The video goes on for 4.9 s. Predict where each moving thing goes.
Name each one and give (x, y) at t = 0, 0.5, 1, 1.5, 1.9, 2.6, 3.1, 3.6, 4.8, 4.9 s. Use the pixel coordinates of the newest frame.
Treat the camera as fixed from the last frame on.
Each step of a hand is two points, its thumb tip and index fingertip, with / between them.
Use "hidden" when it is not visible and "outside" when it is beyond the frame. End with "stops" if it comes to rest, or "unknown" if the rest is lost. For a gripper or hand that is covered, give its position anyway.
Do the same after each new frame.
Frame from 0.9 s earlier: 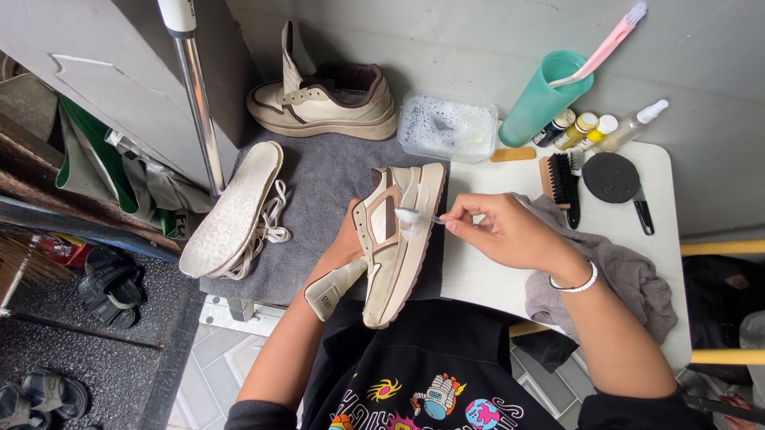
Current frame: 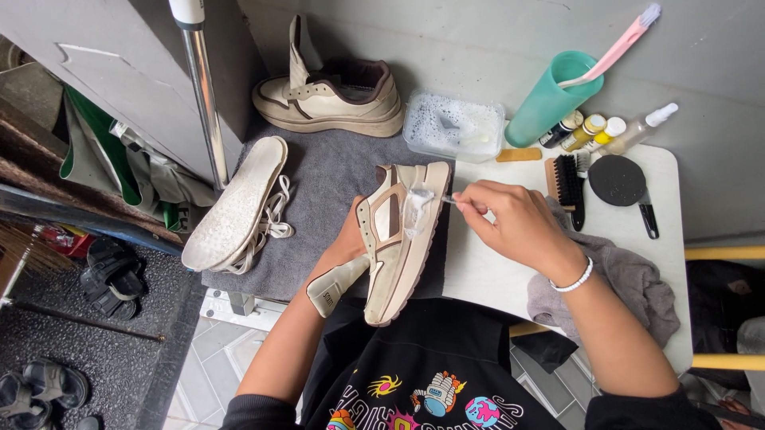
clear-handled toothbrush: (448, 199) (446, 200) (447, 197) (443, 222) (443, 229) (449, 208) (443, 222) (454, 192) (455, 198) (456, 204)
right hand: (466, 213)/(467, 220) (462, 214)/(466, 220) (462, 205)/(467, 217) (464, 233)/(458, 238) (465, 232)/(462, 241) (463, 221)/(469, 229) (467, 224)/(477, 234) (473, 201)/(480, 208) (471, 205)/(471, 212) (472, 211)/(466, 218)

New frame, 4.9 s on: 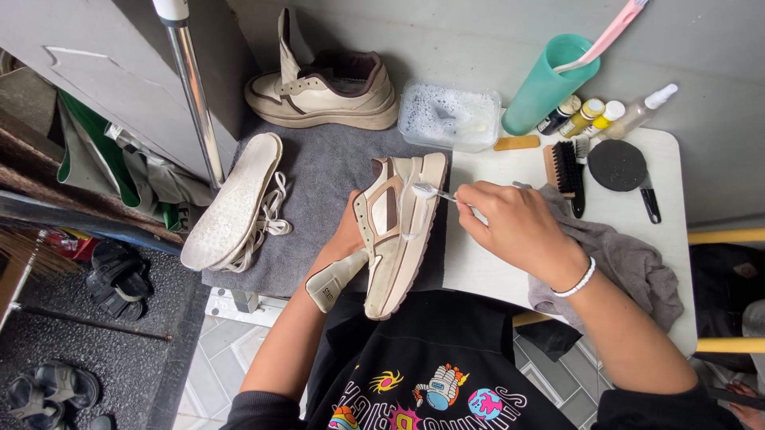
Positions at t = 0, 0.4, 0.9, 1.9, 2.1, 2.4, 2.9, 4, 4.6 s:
clear-handled toothbrush: (449, 197) (440, 236) (444, 191) (442, 216) (441, 215) (440, 217) (438, 224) (440, 220) (441, 191)
right hand: (465, 204)/(460, 211) (458, 242)/(462, 250) (460, 198)/(467, 204) (459, 222)/(469, 229) (457, 222)/(467, 227) (458, 223)/(470, 229) (457, 224)/(469, 230) (461, 220)/(472, 224) (458, 195)/(463, 207)

